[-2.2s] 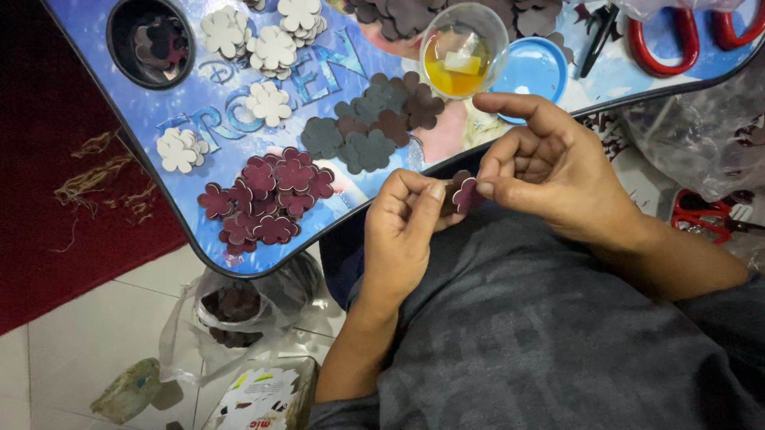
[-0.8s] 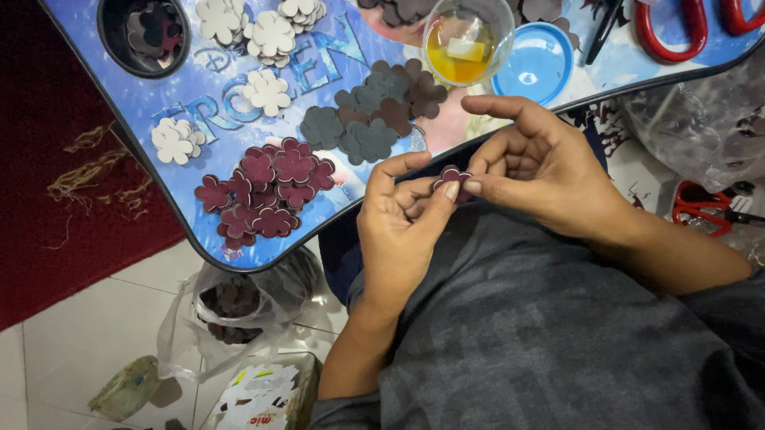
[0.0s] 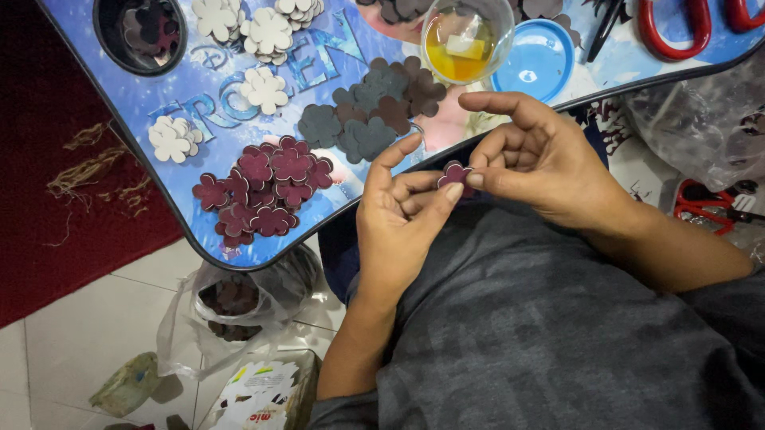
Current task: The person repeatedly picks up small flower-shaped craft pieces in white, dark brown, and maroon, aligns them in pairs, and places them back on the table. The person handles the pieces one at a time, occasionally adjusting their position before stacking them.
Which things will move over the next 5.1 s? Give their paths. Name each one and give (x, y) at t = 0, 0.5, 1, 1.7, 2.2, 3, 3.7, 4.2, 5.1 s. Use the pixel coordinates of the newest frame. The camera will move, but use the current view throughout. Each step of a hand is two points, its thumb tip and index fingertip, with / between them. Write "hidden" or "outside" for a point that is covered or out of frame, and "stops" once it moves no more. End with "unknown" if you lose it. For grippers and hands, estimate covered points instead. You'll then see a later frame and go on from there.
maroon flower piece with white back: (457, 179) (454, 184) (240, 198) hidden hidden hidden hidden hidden hidden
dark gray flower piece: (372, 136) (372, 136) (372, 136) (372, 136) hidden hidden (407, 150) (403, 146) (427, 139)
left hand: (451, 191)/(416, 141) (450, 191)/(413, 140) (244, 206)/(138, 199) (277, 89)/(248, 71) (374, 121)/(347, 97) (377, 124)/(356, 107) (397, 130)/(381, 129) (350, 130)/(339, 109) (416, 150)/(376, 102)
right hand: (478, 179)/(465, 102) (473, 181)/(456, 109) (477, 161)/(454, 103) (489, 141)/(486, 104) (444, 98)/(460, 29) (435, 108)/(464, 51) (457, 123)/(495, 84) (513, 110)/(525, 68) (518, 150)/(498, 130)

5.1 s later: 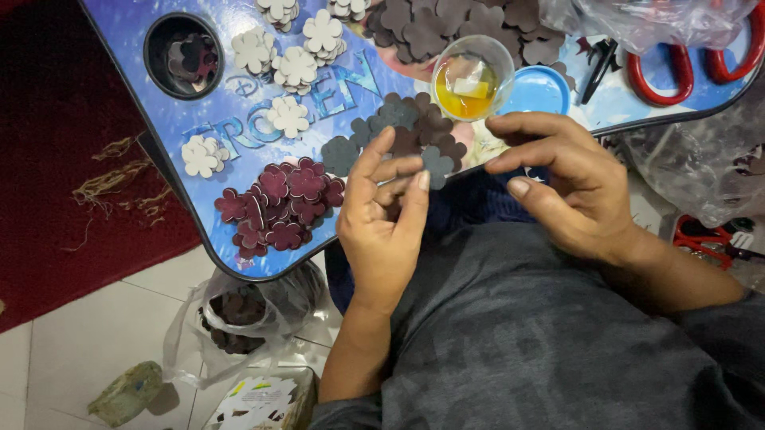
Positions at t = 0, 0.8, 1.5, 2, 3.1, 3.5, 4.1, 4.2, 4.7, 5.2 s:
dark gray flower piece: (433, 167) (413, 170) stops
maroon flower piece with white back: (287, 116) (287, 116) (353, 139) (448, 183) (457, 200) (467, 222) (483, 167) (483, 166) (486, 205) (479, 226)
dark brown flower piece: hidden hidden hidden (393, 149) (393, 149) (393, 149) (393, 149) (393, 145) (441, 207) (460, 224)
left hand: (423, 177)/(388, 132) (323, 129)/(310, 105) (354, 143)/(348, 132) (434, 194)/(433, 146) (435, 205)/(422, 149) (451, 218)/(435, 152) (390, 156)/(370, 141) (392, 155)/(372, 146) (432, 200)/(419, 178) (428, 201)/(435, 161)
right hand: (517, 182)/(499, 163) (517, 170)/(502, 151) (506, 183)/(488, 166) (490, 200)/(470, 187) (496, 187)/(479, 169) (484, 222)/(480, 192) (507, 169)/(517, 126) (505, 170)/(515, 128) (513, 198)/(504, 142) (495, 221)/(476, 158)

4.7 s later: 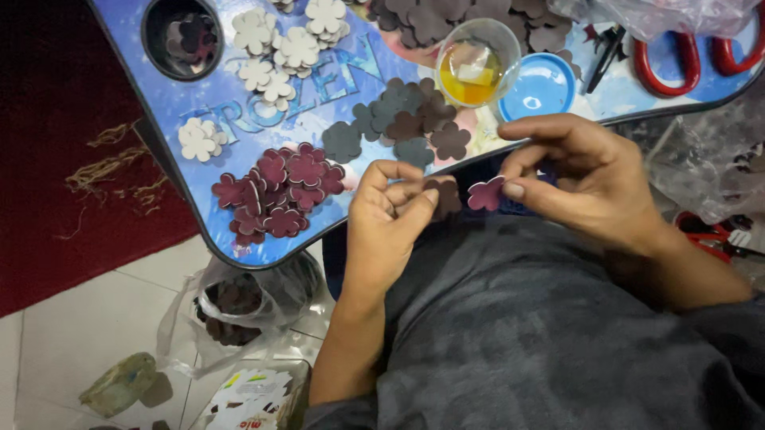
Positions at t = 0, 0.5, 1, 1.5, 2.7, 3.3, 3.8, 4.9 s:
maroon flower piece with white back: (486, 193) (479, 215) (474, 224) (471, 219) (472, 204) (475, 206) (465, 200) (466, 200)
dark brown flower piece: (441, 196) (460, 214) hidden hidden hidden hidden hidden hidden
left hand: (432, 189)/(419, 167) (428, 189)/(436, 151) (435, 195)/(440, 154) (467, 225)/(432, 150) (464, 209)/(387, 140) (434, 197)/(393, 142) (457, 201)/(392, 139) (458, 201)/(393, 141)
right hand: (514, 187)/(506, 130) (495, 211)/(477, 146) (498, 222)/(467, 154) (491, 221)/(468, 157) (490, 204)/(486, 132) (491, 197)/(485, 128) (489, 203)/(483, 126) (483, 208)/(473, 140)

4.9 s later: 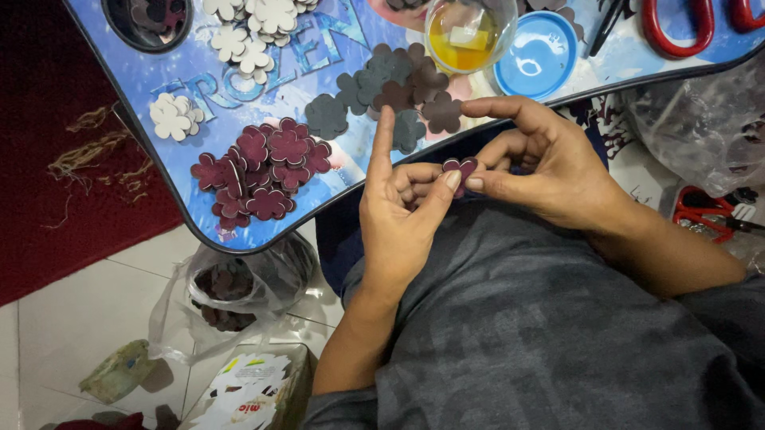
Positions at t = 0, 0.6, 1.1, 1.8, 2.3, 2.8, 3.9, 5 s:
maroon flower piece with white back: (460, 174) (460, 173) (462, 172) (235, 167) (247, 114) hidden (252, 117) (252, 117)
maroon flower piece with white back: hidden hidden hidden (248, 52) (248, 52) (238, 38) (444, 134) (453, 163)
left hand: (452, 176)/(382, 114) (454, 177)/(378, 111) (408, 167)/(374, 118) (242, 167)/(116, 137) (253, 119)/(166, 58) (258, 53)/(219, 24) (437, 146)/(426, 98) (437, 173)/(376, 108)
right hand: (478, 183)/(467, 109) (479, 184)/(467, 107) (482, 179)/(471, 104) (484, 168)/(476, 88) (485, 170)/(476, 92) (482, 170)/(472, 97) (533, 138)/(502, 124) (483, 167)/(455, 161)

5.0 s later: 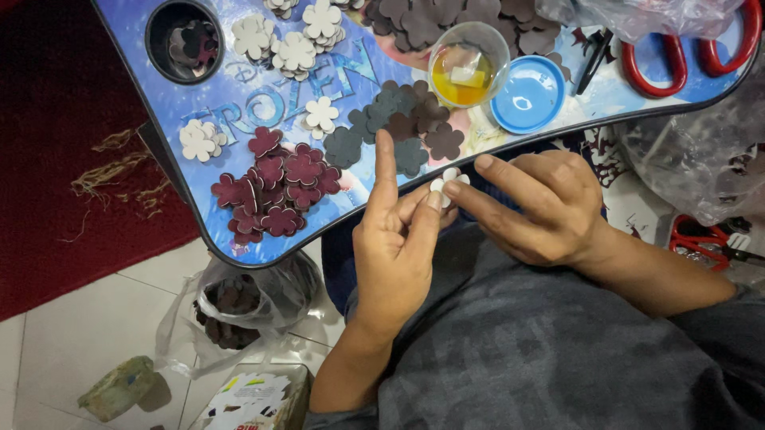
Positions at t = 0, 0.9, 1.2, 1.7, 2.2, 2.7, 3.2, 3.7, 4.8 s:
maroon flower piece with white back: (448, 188) (455, 209) (464, 217) (491, 184) (487, 187) (494, 218) (477, 220) (470, 217) (460, 206)
dark brown flower piece: (443, 141) (443, 141) (443, 141) (443, 141) (452, 142) (467, 216) hidden hidden hidden
left hand: (433, 196)/(379, 136) (442, 213)/(380, 149) (452, 216)/(400, 154) (441, 149)/(436, 126) (446, 145)/(443, 133) (453, 214)/(447, 174) (433, 203)/(441, 162) (435, 205)/(441, 163) (455, 208)/(423, 156)
right hand: (477, 192)/(450, 186) (475, 219)/(489, 203) (478, 217)/(497, 199) (510, 186)/(539, 144) (507, 189)/(528, 139) (517, 208)/(506, 144) (497, 212)/(488, 147) (492, 207)/(486, 146) (481, 215)/(476, 144)

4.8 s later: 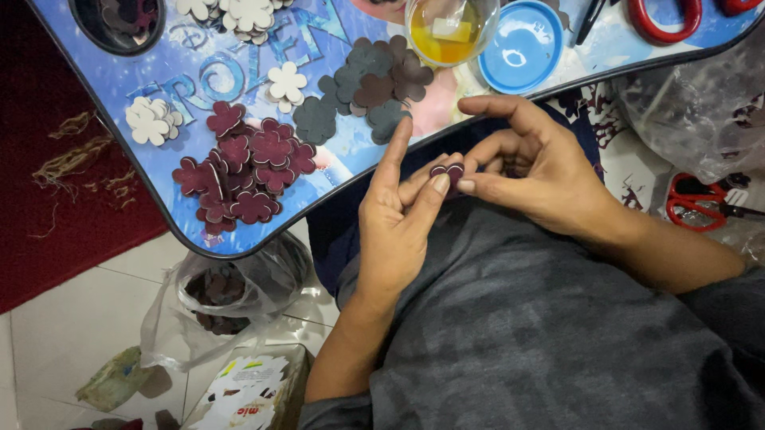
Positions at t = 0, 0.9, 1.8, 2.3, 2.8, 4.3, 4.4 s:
maroon flower piece with white back: (447, 177) (370, 164) hidden hidden hidden hidden hidden
white flower piece: (286, 81) (286, 81) (286, 81) (311, 72) (339, 85) (417, 133) (427, 137)
left hand: (442, 179)/(406, 123) (371, 164)/(267, 120) (288, 91)/(260, 63) (313, 79)/(294, 65) (334, 103)/(321, 82) (404, 145)/(367, 88) (412, 153)/(374, 96)
right hand: (471, 185)/(463, 106) (469, 182)/(467, 97) (464, 182)/(461, 98) (480, 79)/(497, 32) (430, 81)/(446, 32) (493, 179)/(478, 147) (484, 169)/(467, 147)

